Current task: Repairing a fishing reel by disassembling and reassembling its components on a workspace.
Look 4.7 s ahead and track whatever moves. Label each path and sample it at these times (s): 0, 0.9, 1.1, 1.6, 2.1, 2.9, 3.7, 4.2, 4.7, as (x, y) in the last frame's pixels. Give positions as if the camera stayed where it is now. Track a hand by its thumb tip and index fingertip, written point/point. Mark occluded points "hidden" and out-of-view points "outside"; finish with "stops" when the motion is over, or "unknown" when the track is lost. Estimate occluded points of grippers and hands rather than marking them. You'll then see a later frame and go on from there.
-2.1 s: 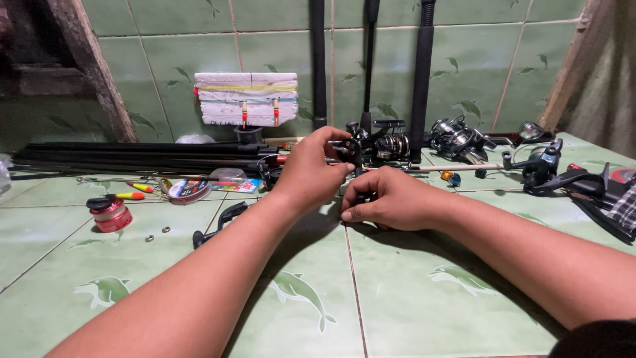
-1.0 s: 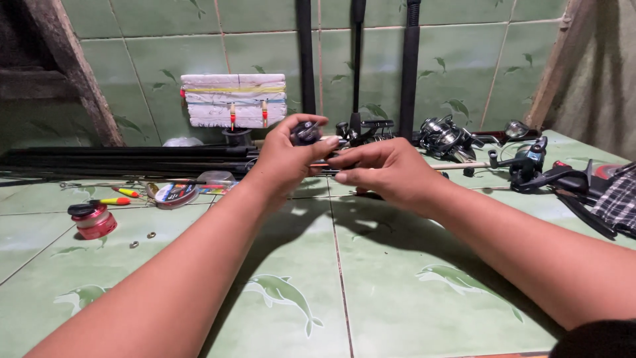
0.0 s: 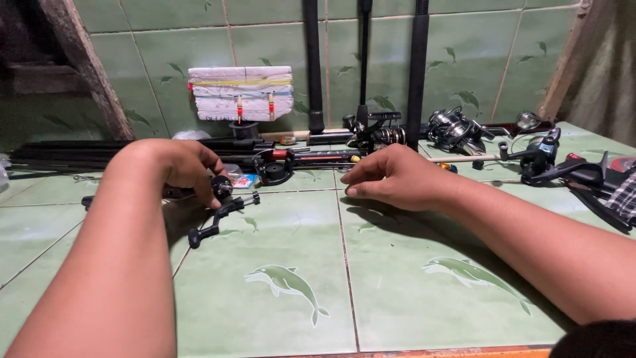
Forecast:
black reel body with bare shaft: (211, 187) (195, 202) stops
black and gold spinning reel: (380, 133) (380, 133) (380, 133) (369, 134) (351, 132) (309, 108) (338, 132) (341, 128) (341, 127)
left hand: (209, 207)/(219, 184) (320, 171)/(326, 156) (371, 204)/(374, 194) (369, 202)/(376, 195) (317, 129)/(317, 130) (264, 116)/(290, 126) (302, 115)/(318, 138) (301, 113)/(317, 135) (299, 110)/(315, 134)
right hand: (355, 194)/(346, 185) (398, 194)/(397, 195) (399, 180)/(395, 181) (391, 120)/(385, 123) (380, 126)/(370, 121) (340, 168)/(330, 147) (364, 175)/(356, 95) (362, 173)/(360, 102) (360, 168)/(362, 101)

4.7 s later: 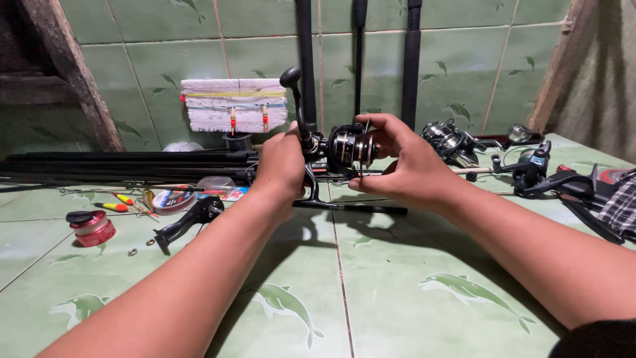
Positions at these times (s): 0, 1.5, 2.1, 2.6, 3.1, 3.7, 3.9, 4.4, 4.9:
black and gold spinning reel: (336, 149) (355, 130) (408, 81) (406, 90) (398, 90) (398, 94) (393, 95) (395, 90) (399, 95)
left hand: (294, 125)/(310, 148) (307, 98)/(314, 124) (397, 32)/(388, 54) (391, 34)/(384, 56) (384, 41)/(376, 59) (380, 41)/(374, 59) (375, 42)/(366, 59) (376, 38)/(367, 55) (380, 39)/(371, 57)
right hand: (355, 183)/(356, 118) (358, 175)/(372, 102) (429, 103)/(408, 101) (453, 89)/(388, 121) (441, 91)/(390, 119) (443, 96)/(394, 122) (397, 137)/(409, 96) (404, 121)/(404, 97) (477, 94)/(394, 134)

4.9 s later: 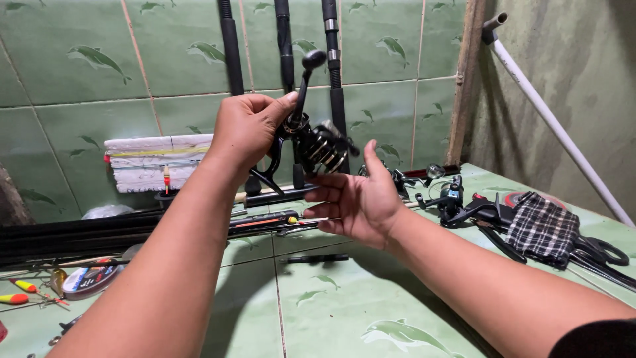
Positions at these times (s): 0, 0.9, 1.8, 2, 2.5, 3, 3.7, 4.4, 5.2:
black and gold spinning reel: (315, 145) (317, 152) (312, 149) (306, 136) (284, 169) (280, 191) (271, 183) (269, 183) (278, 192)
left hand: (292, 98)/(287, 113) (297, 107)/(291, 122) (282, 110)/(283, 126) (269, 114)/(277, 138) (247, 163)/(264, 185) (250, 204)/(267, 203) (248, 208)/(260, 200) (238, 196)/(254, 194) (245, 196)/(259, 194)
right hand: (381, 141)/(315, 180) (359, 142)/(343, 161) (374, 149)/(330, 185) (360, 142)/(341, 171) (322, 152)/(321, 155) (307, 163)/(310, 165) (301, 183)/(297, 174) (289, 184)/(302, 160) (325, 184)/(314, 182)

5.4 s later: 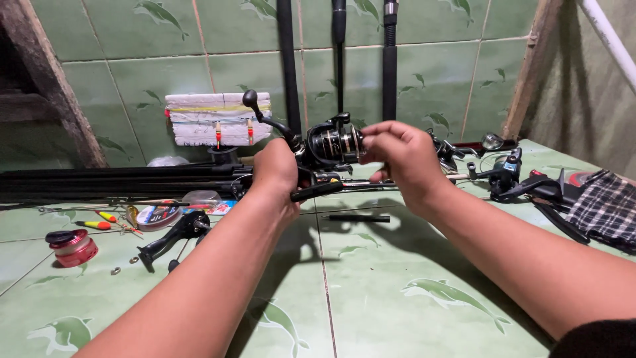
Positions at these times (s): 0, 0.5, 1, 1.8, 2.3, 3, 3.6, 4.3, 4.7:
black and gold spinning reel: (325, 145) (319, 145) (319, 143) (317, 154) (316, 150) (318, 152) (323, 158) (318, 151) (323, 149)
right hand: (367, 140)/(363, 132) (361, 143)/(355, 141) (362, 136)/(356, 140) (356, 154)/(351, 141) (354, 147)/(352, 143) (358, 152)/(355, 145) (367, 155)/(362, 147) (362, 151)/(359, 147) (367, 151)/(362, 141)

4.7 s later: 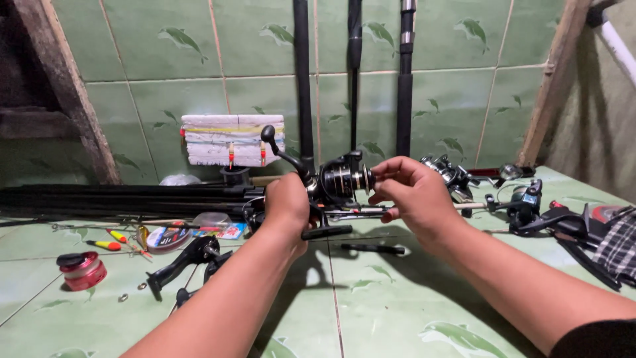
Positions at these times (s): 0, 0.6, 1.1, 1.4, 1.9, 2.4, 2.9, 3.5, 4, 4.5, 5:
right hand: (378, 186)/(373, 176) (372, 190)/(371, 175) (375, 182)/(373, 167) (377, 189)/(372, 171) (378, 183)/(377, 160) (368, 189)/(370, 162) (374, 184)/(377, 150) (376, 181)/(377, 154) (373, 187)/(377, 153) (371, 186)/(374, 158) (368, 174)/(372, 173)

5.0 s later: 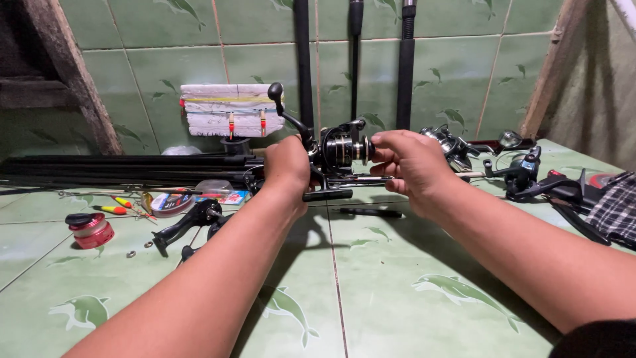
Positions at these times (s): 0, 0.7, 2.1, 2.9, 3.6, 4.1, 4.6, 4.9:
right hand: (372, 139)/(376, 139) (382, 147)/(386, 128) (370, 155)/(365, 149) (369, 159)/(365, 138) (365, 152)/(365, 137) (363, 160)/(363, 137) (363, 156)/(358, 146) (363, 147)/(358, 144)

